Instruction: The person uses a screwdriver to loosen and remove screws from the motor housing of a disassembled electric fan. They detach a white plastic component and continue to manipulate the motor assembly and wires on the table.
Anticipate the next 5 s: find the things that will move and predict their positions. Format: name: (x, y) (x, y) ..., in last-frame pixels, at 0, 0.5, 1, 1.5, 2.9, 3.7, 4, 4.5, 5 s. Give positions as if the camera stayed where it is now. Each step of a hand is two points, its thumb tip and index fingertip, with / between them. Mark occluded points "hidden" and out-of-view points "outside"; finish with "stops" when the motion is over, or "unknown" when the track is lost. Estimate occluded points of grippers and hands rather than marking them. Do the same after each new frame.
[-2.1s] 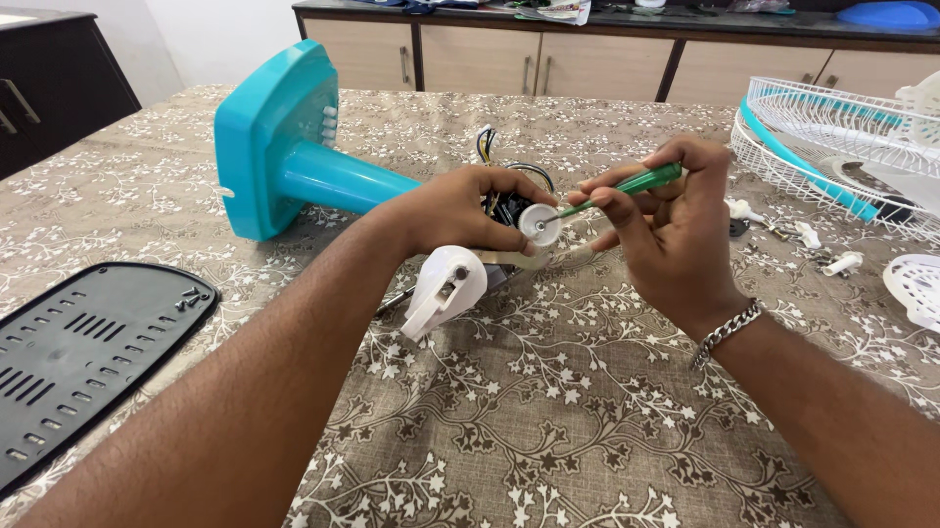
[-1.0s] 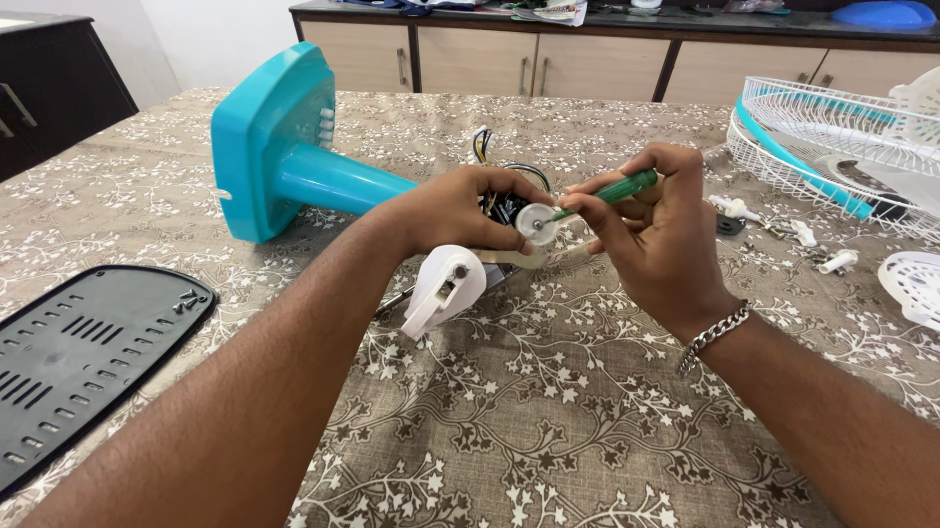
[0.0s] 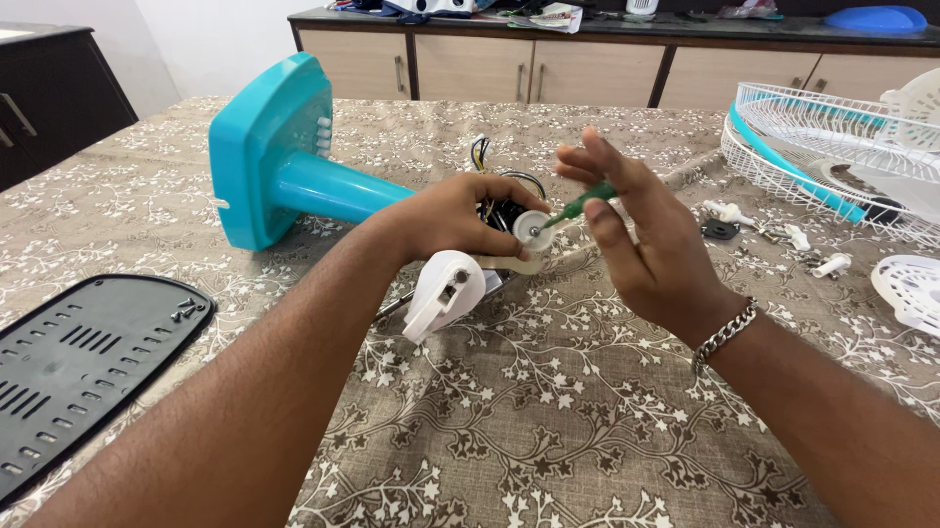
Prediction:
green-handled screwdriver: (580, 205) (571, 208) (586, 207) (596, 222) (644, 201) (603, 232) (593, 244) (598, 252) (621, 231)
fan motor assembly with white bracket: (486, 239) (487, 241) (490, 239) (499, 243) (490, 236) (509, 286) (508, 289) (504, 281) (495, 245)
left hand: (523, 264)/(543, 213) (521, 267)/(544, 218) (525, 263)/(546, 216) (527, 265)/(549, 221) (528, 264)/(519, 160) (572, 270)/(579, 178) (539, 280)/(528, 173) (506, 336)/(472, 239) (480, 272)/(472, 230)
right hand: (581, 214)/(587, 143) (567, 206)/(561, 169) (566, 215)/(562, 163) (565, 222)/(570, 177) (618, 187)/(609, 210) (583, 223)/(580, 247) (570, 244)/(566, 259) (550, 305)/(564, 259) (598, 225)/(580, 234)

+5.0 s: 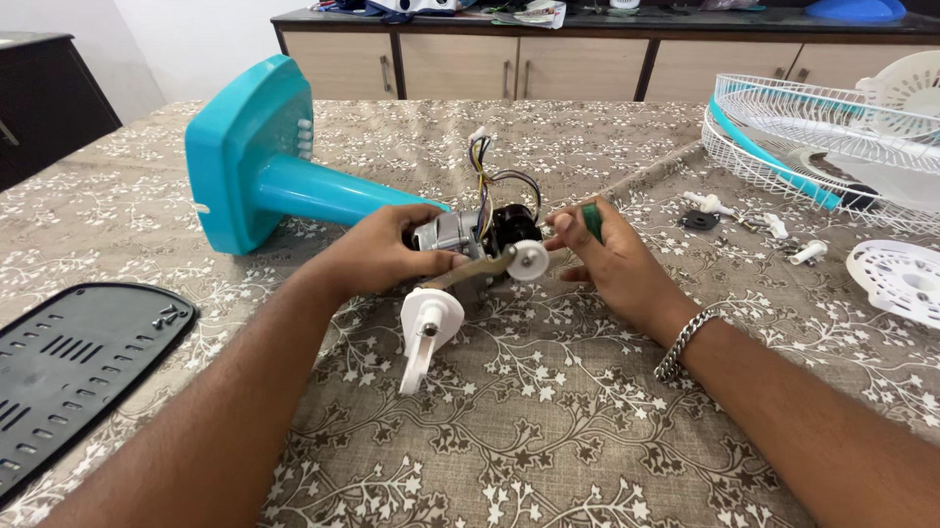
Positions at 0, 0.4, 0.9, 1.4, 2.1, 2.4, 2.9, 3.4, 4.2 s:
green-handled screwdriver: (592, 224) (597, 218) (566, 249) (617, 265) stops
fan motor assembly with white bracket: (473, 242) (471, 246) (473, 267) (476, 267) (483, 260) (498, 249) (519, 221) (490, 237) (478, 250)
left hand: (458, 270)/(451, 228) (465, 274)/(437, 220) (471, 264)/(436, 201) (435, 320)/(402, 320) (430, 263)/(410, 282) (458, 236)/(430, 238) (495, 178)/(461, 182) (426, 233)/(404, 245) (507, 276)/(485, 208)
right hand: (571, 219)/(557, 228) (588, 220)/(576, 217) (571, 248)/(550, 239) (515, 276)/(527, 237) (563, 223)/(541, 229) (651, 184)/(590, 201) (593, 175)/(569, 196) (595, 190)/(588, 218) (545, 249)/(537, 237)

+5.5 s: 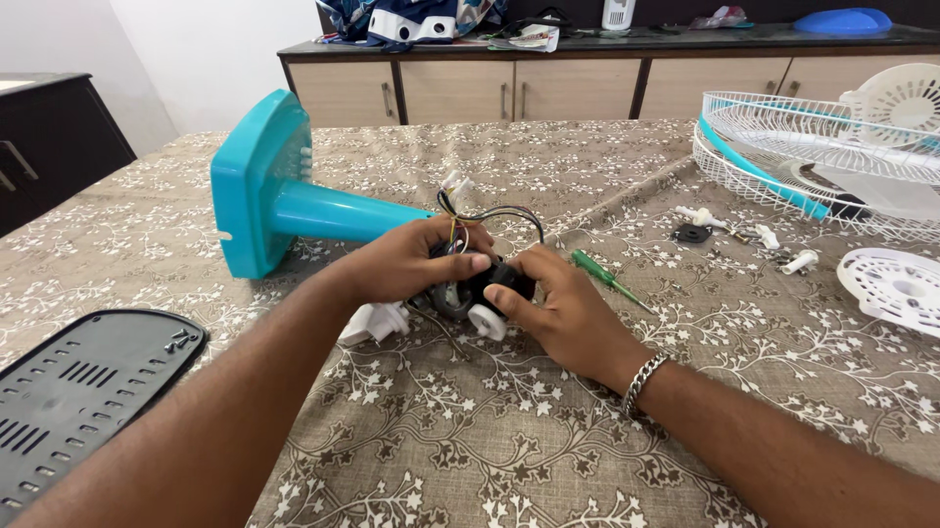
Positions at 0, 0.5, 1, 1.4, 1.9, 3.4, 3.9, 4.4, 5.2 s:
green-handled screwdriver: (608, 279) (608, 279) (608, 279) (608, 279) (608, 279) (549, 227) (581, 198) (551, 158) (506, 156)
fan motor assembly with white bracket: (470, 285) (466, 280) (445, 270) (472, 226) (446, 235) (470, 237) (453, 220) (463, 230) (460, 229)
left hand: (478, 263)/(486, 255) (474, 247)/(486, 246) (432, 202)/(413, 199) (489, 295)/(458, 165) (484, 286)/(437, 189) (486, 280)/(456, 194) (482, 252)/(427, 193) (496, 259)/(439, 200) (496, 256)/(435, 202)
right hand: (489, 295)/(510, 288) (491, 286)/(494, 287) (477, 248)/(466, 268) (477, 148)/(481, 176) (540, 113)/(540, 159) (514, 232)/(535, 245) (583, 172)/(559, 195) (541, 149)/(542, 157) (483, 160)/(507, 118)

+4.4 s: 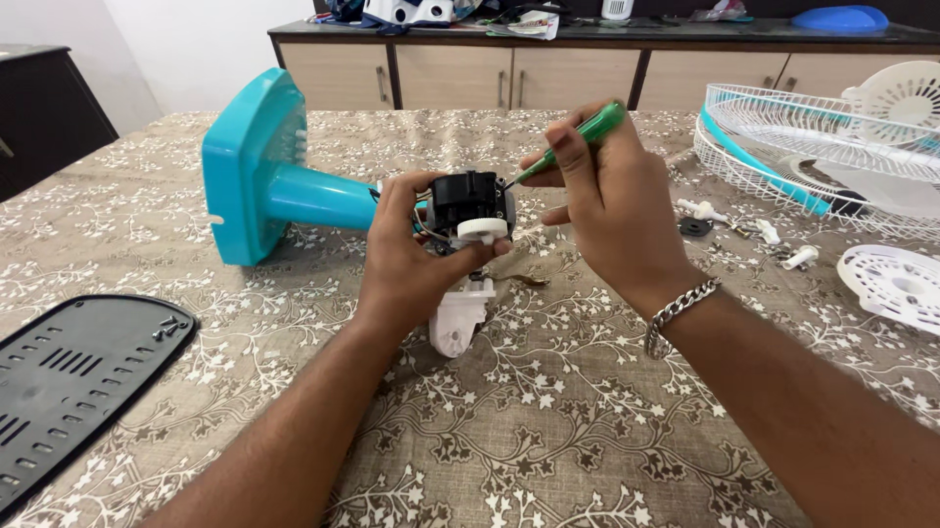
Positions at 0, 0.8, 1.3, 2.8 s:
green-handled screwdriver: (570, 142) (525, 137) (502, 138) (553, 160)
right hand: (559, 132)/(556, 141) (497, 142)/(524, 96) (481, 144)/(470, 85) (635, 57)/(588, 116)

